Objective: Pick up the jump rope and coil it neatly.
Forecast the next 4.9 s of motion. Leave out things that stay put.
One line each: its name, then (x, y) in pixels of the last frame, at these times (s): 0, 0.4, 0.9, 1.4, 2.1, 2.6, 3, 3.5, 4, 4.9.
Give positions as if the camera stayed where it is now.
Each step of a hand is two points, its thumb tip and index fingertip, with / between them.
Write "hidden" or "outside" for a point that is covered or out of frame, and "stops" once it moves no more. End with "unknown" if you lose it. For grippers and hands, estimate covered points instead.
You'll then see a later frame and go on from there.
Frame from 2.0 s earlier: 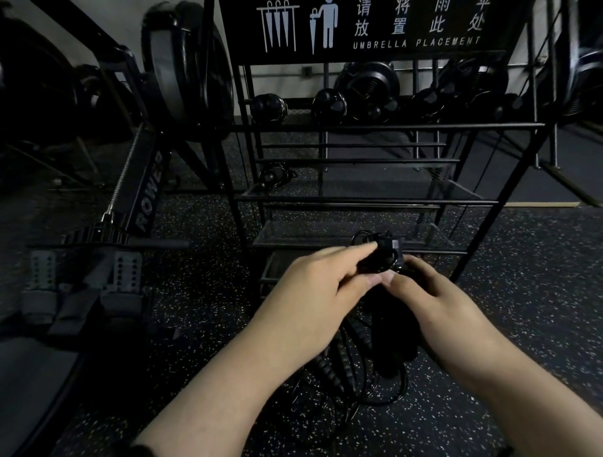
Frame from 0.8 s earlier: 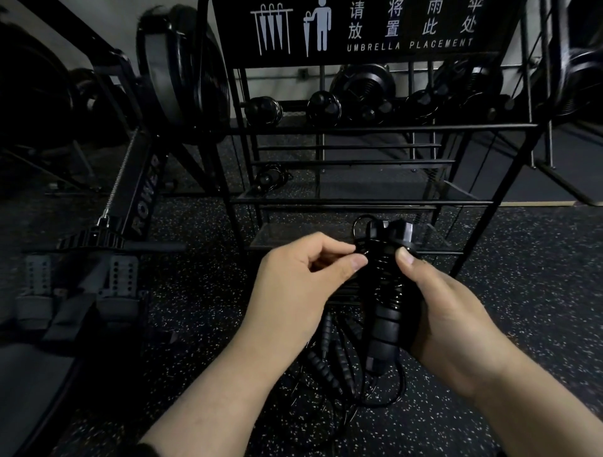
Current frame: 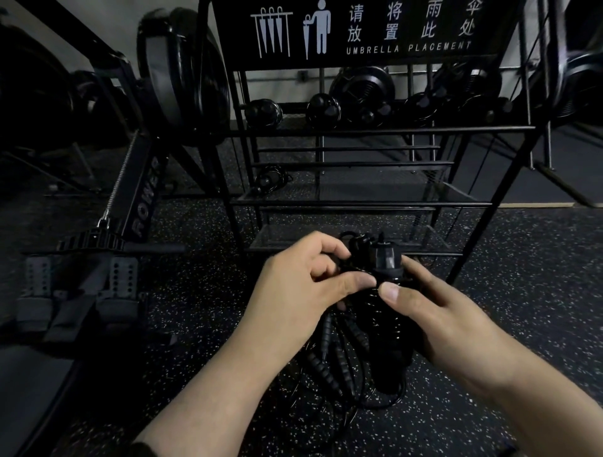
black jump rope with foam handles: (384, 306) (386, 302) (392, 284) (393, 301) (387, 292) (391, 288) (379, 293) (372, 301) (361, 296) (361, 286)
left hand: (375, 277)/(354, 258) (350, 251)/(366, 259) (337, 275)/(348, 254) (384, 299)/(391, 248) (346, 241)/(354, 235) (351, 247)/(360, 247) (345, 246)/(352, 246) (346, 258)/(351, 225) (336, 268)/(347, 252) (322, 244)/(339, 254)
right hand: (387, 298)/(364, 262) (382, 284)/(373, 263) (402, 255)/(373, 252) (392, 260)/(362, 268) (402, 253)/(359, 258) (416, 245)/(362, 251) (395, 256)/(353, 258) (382, 281)/(372, 264) (355, 306)/(349, 271) (333, 316)/(368, 251)

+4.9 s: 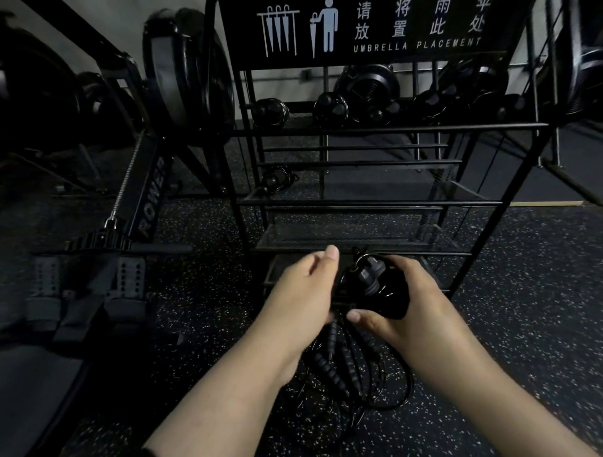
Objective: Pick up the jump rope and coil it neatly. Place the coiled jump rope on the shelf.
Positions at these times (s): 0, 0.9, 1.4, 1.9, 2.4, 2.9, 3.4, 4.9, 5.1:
black jump rope with foam handles: (373, 286) (354, 279) (334, 264) (316, 179) stops
black jump rope with ribbed foam handles: (341, 379) (341, 379) (341, 379) (341, 379) (341, 379) (341, 379) (341, 379) (336, 329) (350, 336)
left hand: (333, 244)/(350, 254) (334, 240)/(329, 248) (296, 224)/(309, 238) (262, 196)/(269, 202) (259, 195)/(268, 199) (269, 199)/(278, 206) (321, 305)/(322, 313) (333, 322)/(329, 320) (335, 333)/(341, 338)
right hand: (345, 317)/(379, 251) (366, 297)/(348, 299) (347, 282)/(338, 277) (318, 180)/(320, 187) (310, 173)/(312, 177) (324, 152)/(324, 169) (355, 340)/(356, 350) (337, 308)/(336, 325) (335, 307)/(339, 312)

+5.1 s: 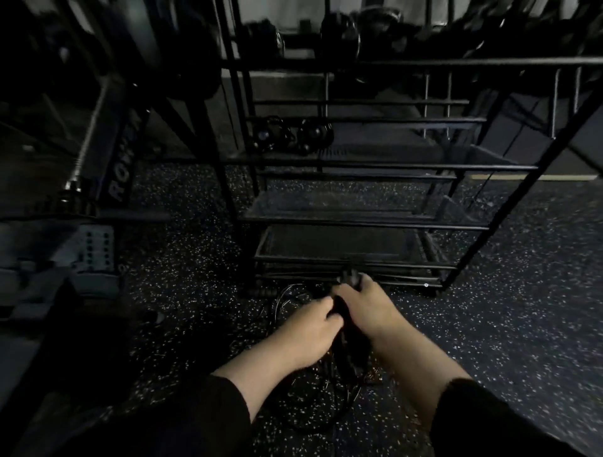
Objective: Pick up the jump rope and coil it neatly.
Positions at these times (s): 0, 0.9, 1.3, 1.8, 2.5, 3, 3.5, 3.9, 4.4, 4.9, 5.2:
black jump rope with ribbed foam handles: (349, 316) (487, 313) (381, 323) (413, 276) (408, 304) (368, 325) (390, 294) (395, 302) (388, 308) (393, 310) (383, 301)
left hand: (334, 315)/(341, 322) (294, 209)/(323, 233) (281, 134)/(330, 165) (327, 257)/(345, 247) (321, 214)/(339, 217) (271, 184)/(283, 182) (338, 233)/(358, 238) (290, 176)/(313, 178) (254, 161)/(277, 166) (276, 165)/(302, 175) (323, 200)/(343, 210)
right hand: (335, 285)/(339, 291) (445, 282)/(452, 266) (340, 307)/(338, 276) (379, 238)/(385, 224) (361, 277)/(363, 256) (321, 310)/(326, 295) (348, 262)/(348, 242) (363, 277)/(363, 266) (354, 284)/(355, 271) (358, 283)/(361, 273) (348, 278)/(353, 269)

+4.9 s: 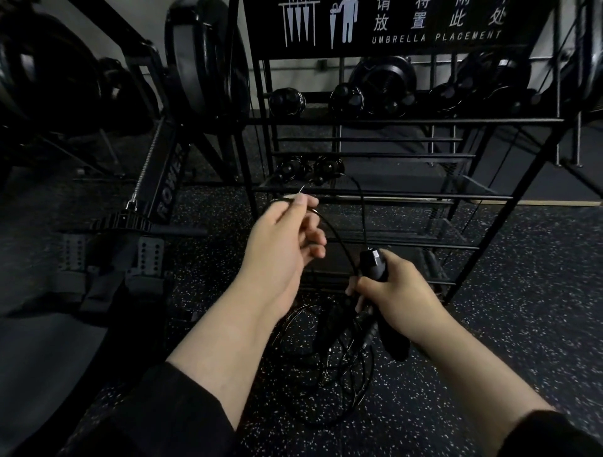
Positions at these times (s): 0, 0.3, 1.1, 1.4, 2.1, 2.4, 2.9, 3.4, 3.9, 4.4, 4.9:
black jump rope with ribbed foam handles: (381, 302) (374, 295) (376, 300) (372, 296) (372, 284) (365, 289) (369, 279) (386, 278) (390, 268) (374, 312) (360, 331)
left hand: (301, 201)/(317, 207) (331, 223)/(344, 229) (370, 265)/(363, 273) (356, 256)/(352, 271) (356, 236)/(359, 251) (357, 228)/(365, 245) (323, 209)/(333, 254) (323, 226)/(342, 250) (356, 269)/(354, 288) (372, 313)/(357, 312) (381, 317)/(358, 313)
right hand: (356, 282)/(358, 274) (348, 276)/(351, 270) (370, 244)/(371, 252) (364, 268)/(355, 263) (366, 262)/(357, 251) (368, 257)/(340, 262) (378, 254)/(334, 278) (404, 255)/(349, 271) (393, 261)/(381, 248) (361, 324)/(354, 299) (347, 332)/(358, 347)

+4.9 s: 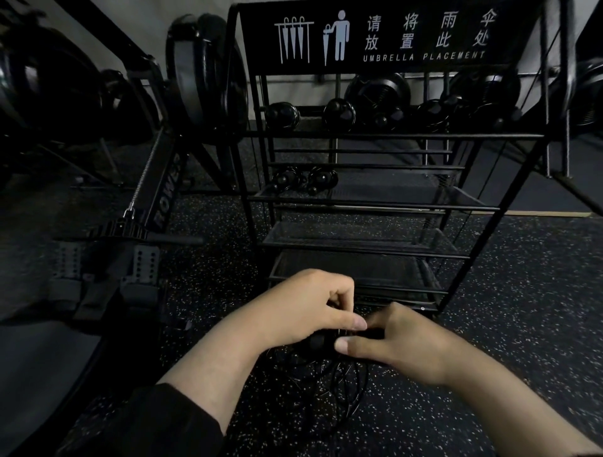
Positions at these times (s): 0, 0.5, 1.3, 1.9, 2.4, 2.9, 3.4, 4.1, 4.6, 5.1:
black jump rope with ribbed foam handles: (347, 337) (344, 328) (379, 270) (341, 334) (341, 305) (361, 280) (376, 262) (364, 280) (360, 312) (339, 357)
left hand: (368, 324)/(346, 321) (358, 282)/(342, 298) (344, 284)/(339, 303) (350, 301)/(351, 305) (355, 259)/(339, 289) (323, 282)/(344, 286) (341, 267)/(343, 292) (348, 307)/(339, 314) (350, 312)/(349, 316) (355, 334)/(338, 307)
right hand: (334, 338)/(345, 353) (358, 330)/(337, 318) (375, 271)/(384, 257) (343, 353)/(337, 319) (366, 305)/(344, 297) (377, 275)/(355, 267) (391, 264)/(365, 255) (369, 296)/(378, 263) (363, 332)/(355, 294) (354, 384)/(344, 338)

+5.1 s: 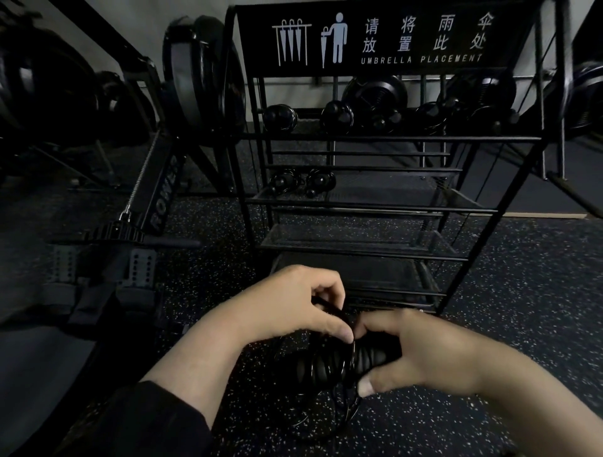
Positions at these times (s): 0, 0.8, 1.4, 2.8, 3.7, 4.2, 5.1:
black jump rope with ribbed foam handles: (339, 363) (373, 265) (395, 271) (397, 273) (395, 268) (370, 340) (383, 267)
left hand: (354, 339)/(338, 311) (362, 285)/(364, 303) (366, 306)/(358, 322) (367, 309)/(359, 316) (366, 300)/(363, 306) (383, 327)/(373, 329) (357, 282)/(364, 309)
right hand: (354, 391)/(343, 344) (389, 288)/(383, 258) (403, 283)/(422, 252) (396, 289)/(414, 249) (393, 291)/(413, 247) (365, 370)/(367, 322) (411, 285)/(400, 261)

